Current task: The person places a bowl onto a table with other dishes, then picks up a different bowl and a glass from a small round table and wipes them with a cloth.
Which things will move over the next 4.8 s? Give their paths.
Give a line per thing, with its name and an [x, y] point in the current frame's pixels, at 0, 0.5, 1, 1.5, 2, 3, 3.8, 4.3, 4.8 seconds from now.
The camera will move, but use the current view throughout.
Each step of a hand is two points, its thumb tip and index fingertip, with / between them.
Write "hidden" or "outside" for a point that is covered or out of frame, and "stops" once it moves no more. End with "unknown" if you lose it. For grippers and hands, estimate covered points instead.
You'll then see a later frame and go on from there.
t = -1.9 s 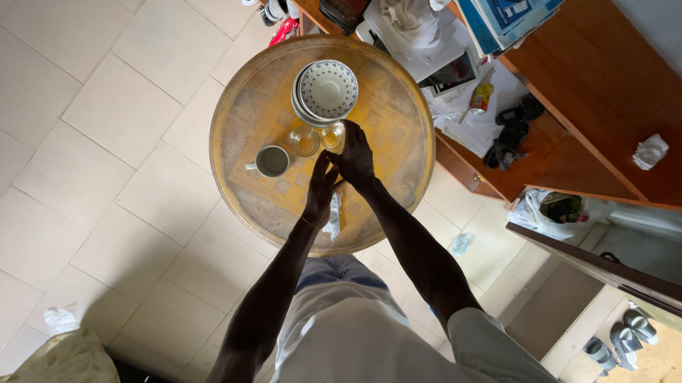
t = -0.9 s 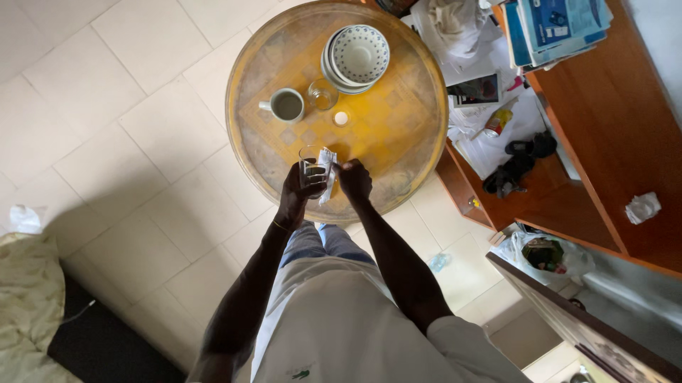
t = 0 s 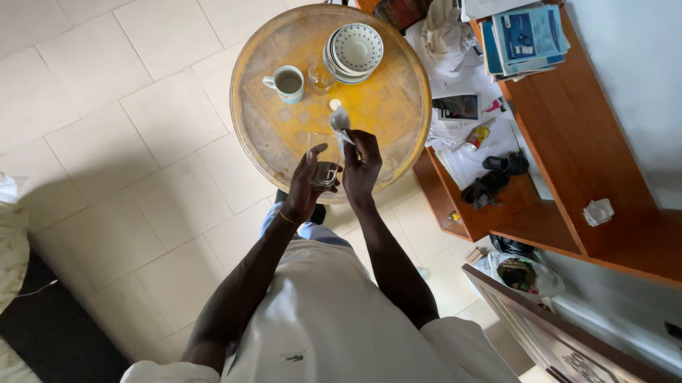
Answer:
clear drinking glass: [324, 161] [321, 131] [306, 113] [299, 118] [291, 114] [292, 121] [290, 120] [290, 126] [283, 121]
small white wiping cloth: [341, 124] [321, 172] [305, 139] [355, 112] [280, 164] [344, 70] [341, 120] [334, 142] [377, 140]
left hand: [312, 154]/[325, 145] [300, 122]/[325, 119] [283, 105]/[311, 105] [272, 95]/[306, 96] [270, 91]/[307, 98] [269, 93]/[298, 97] [269, 91]/[297, 90] [298, 112]/[307, 109] [285, 99]/[299, 105]
right hand: [348, 144]/[348, 132] [333, 183]/[317, 173] [312, 155]/[298, 138] [340, 127]/[340, 113] [287, 171]/[267, 156] [342, 94]/[328, 68] [334, 126]/[338, 115] [322, 133]/[317, 125] [369, 121]/[361, 100]

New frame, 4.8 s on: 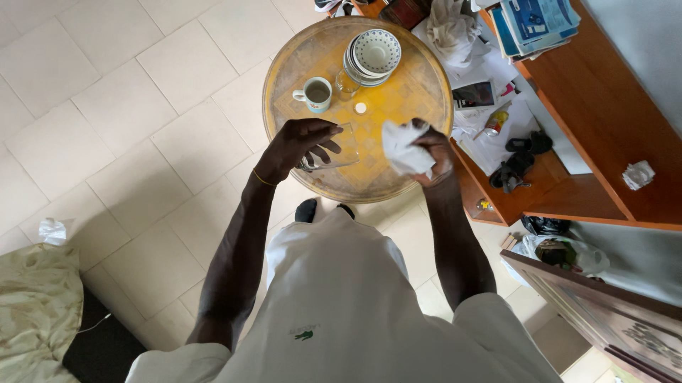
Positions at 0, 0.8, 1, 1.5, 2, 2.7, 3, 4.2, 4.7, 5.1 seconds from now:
clear drinking glass: [329, 148] [332, 144] [336, 140] [344, 135] [333, 146] [332, 143] [336, 132] [333, 138] [320, 147] [321, 159]
small white wiping cloth: [406, 148] [372, 124] [348, 146] [323, 169] [387, 112] [366, 121] [326, 153] [322, 166] [376, 126] [371, 151]
left hand: [331, 129]/[341, 131] [320, 116]/[342, 127] [325, 116]/[348, 124] [322, 118]/[345, 123] [313, 121]/[343, 133] [307, 123]/[339, 127] [313, 130]/[335, 126] [312, 124]/[339, 131] [303, 125]/[333, 135] [300, 132]/[340, 148]
right hand: [406, 134]/[395, 116] [380, 143]/[373, 129] [355, 163]/[342, 149] [342, 173]/[329, 167] [391, 134]/[393, 122] [375, 149]/[367, 136] [332, 178]/[318, 168] [331, 190]/[311, 177] [390, 129]/[396, 120] [383, 153]/[380, 150]

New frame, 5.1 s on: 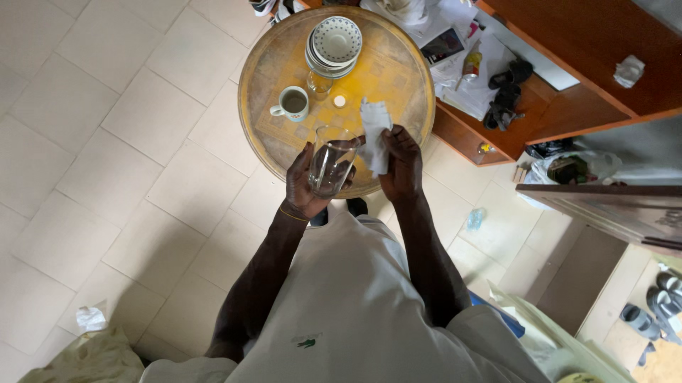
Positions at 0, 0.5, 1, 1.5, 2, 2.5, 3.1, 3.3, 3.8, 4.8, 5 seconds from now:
clear drinking glass: [331, 161] [343, 174] [354, 174] [375, 171] [381, 167] [379, 165] [382, 165] [381, 165] [378, 160] [374, 170] [379, 165]
small white wiping cloth: [375, 135] [388, 160] [376, 168] [419, 180] [400, 162] [414, 165] [411, 162] [410, 164] [397, 173] [380, 191] [395, 181]
left hand: [303, 143]/[345, 144] [321, 151]/[357, 163] [339, 150]/[361, 153] [370, 160]/[378, 155] [390, 167]/[381, 147] [380, 159]/[377, 147] [393, 181]/[381, 149] [391, 178]/[380, 145] [349, 141]/[367, 141] [344, 142]/[376, 147] [354, 147]/[365, 143]
right hand: [387, 134]/[383, 132] [393, 161]/[399, 151] [380, 177]/[397, 157] [434, 172]/[424, 166] [409, 158]/[406, 155] [415, 159]/[412, 150] [403, 162]/[405, 154] [397, 165]/[400, 154] [389, 180]/[395, 166] [383, 197]/[387, 187] [382, 186]/[388, 178]

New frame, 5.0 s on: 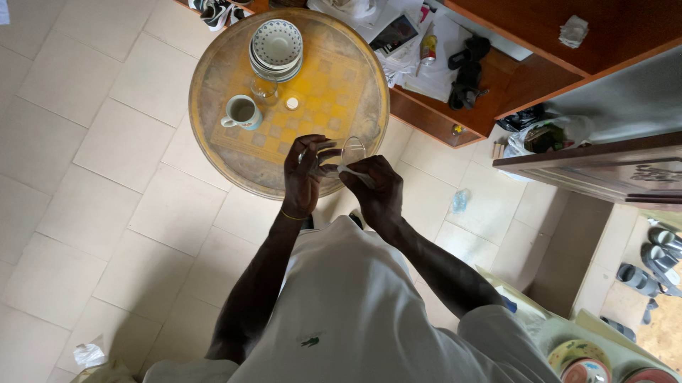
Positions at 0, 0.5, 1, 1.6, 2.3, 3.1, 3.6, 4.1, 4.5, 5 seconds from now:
clear drinking glass: [339, 159] [342, 160] [341, 162] [337, 161] [332, 157] [341, 135] [336, 146] [327, 154] [326, 154] [335, 151]
small white wiping cloth: [353, 173] [350, 175] [349, 178] [346, 180] [375, 168] [343, 152] [377, 153] [331, 160] [321, 158] [343, 164]
left hand: [310, 144]/[322, 139] [308, 141]/[327, 142] [309, 139]/[326, 142] [306, 140]/[322, 141] [297, 150]/[328, 140] [327, 147]/[342, 134] [316, 163]/[322, 129] [314, 157]/[315, 124] [309, 146]/[315, 124] [330, 156]/[325, 130]
right hand: [341, 180]/[345, 171] [341, 186]/[345, 175] [343, 187]/[344, 181] [345, 185]/[347, 178] [386, 144]/[374, 139] [355, 161]/[358, 151] [377, 146]/[382, 135] [365, 182]/[339, 163] [362, 197]/[335, 166] [347, 184]/[338, 156]

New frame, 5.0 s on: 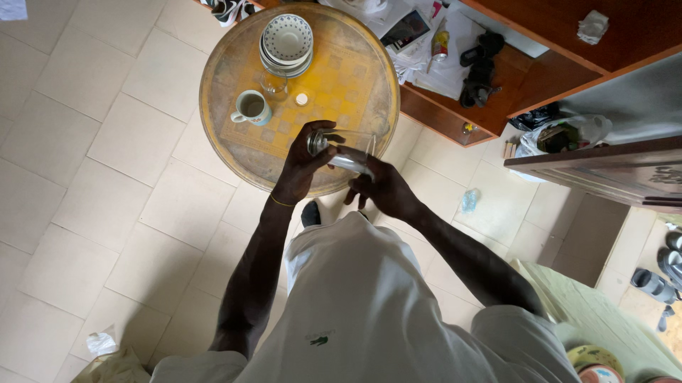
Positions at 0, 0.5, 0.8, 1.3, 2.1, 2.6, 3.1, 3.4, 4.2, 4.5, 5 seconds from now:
clear drinking glass: [342, 148] [342, 154] [345, 156] [344, 164] [350, 157] [344, 151] [342, 160] stops
left hand: [336, 153]/[332, 127] [324, 142]/[335, 131] [324, 143]/[337, 133] [329, 149]/[339, 137] [331, 144]/[338, 128] [319, 141]/[327, 122] [318, 139]/[329, 122] [323, 146]/[326, 125] [321, 142]/[327, 124] [326, 145]/[330, 120] [318, 143]/[331, 119]
right hand: [354, 182]/[345, 153] [366, 178]/[359, 158] [372, 174]/[376, 161] [352, 210]/[346, 174] [350, 199]/[346, 165] [366, 195]/[347, 162] [374, 197]/[346, 162] [345, 203]/[347, 164] [373, 185]/[356, 154] [346, 201]/[341, 164] [363, 196]/[344, 163]

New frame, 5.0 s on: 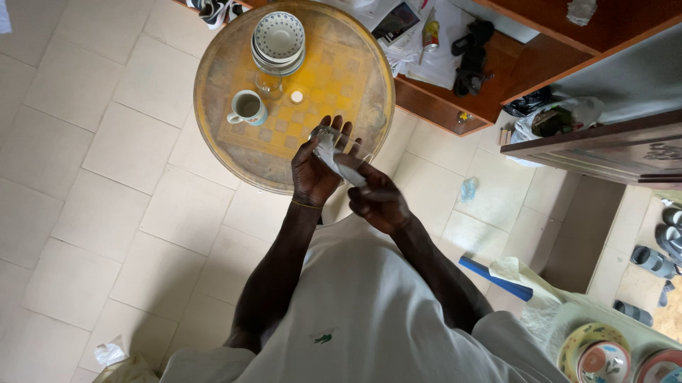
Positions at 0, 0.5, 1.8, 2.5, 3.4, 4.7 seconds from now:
clear drinking glass: [341, 154] [339, 152] [323, 146] [335, 146] [318, 136] [322, 151]
small white wiping cloth: [336, 161] [341, 162] [383, 169] [341, 158] [342, 124] [315, 165]
left hand: [314, 142]/[326, 117] [315, 139]/[325, 123] [293, 135]/[321, 127] [329, 149]/[324, 116] [327, 140]/[307, 106] [299, 133]/[326, 126]
right hand: [362, 192]/[341, 160] [378, 188]/[349, 158] [419, 176]/[397, 166] [361, 188]/[344, 154] [342, 177]/[350, 141] [332, 175]/[326, 156]

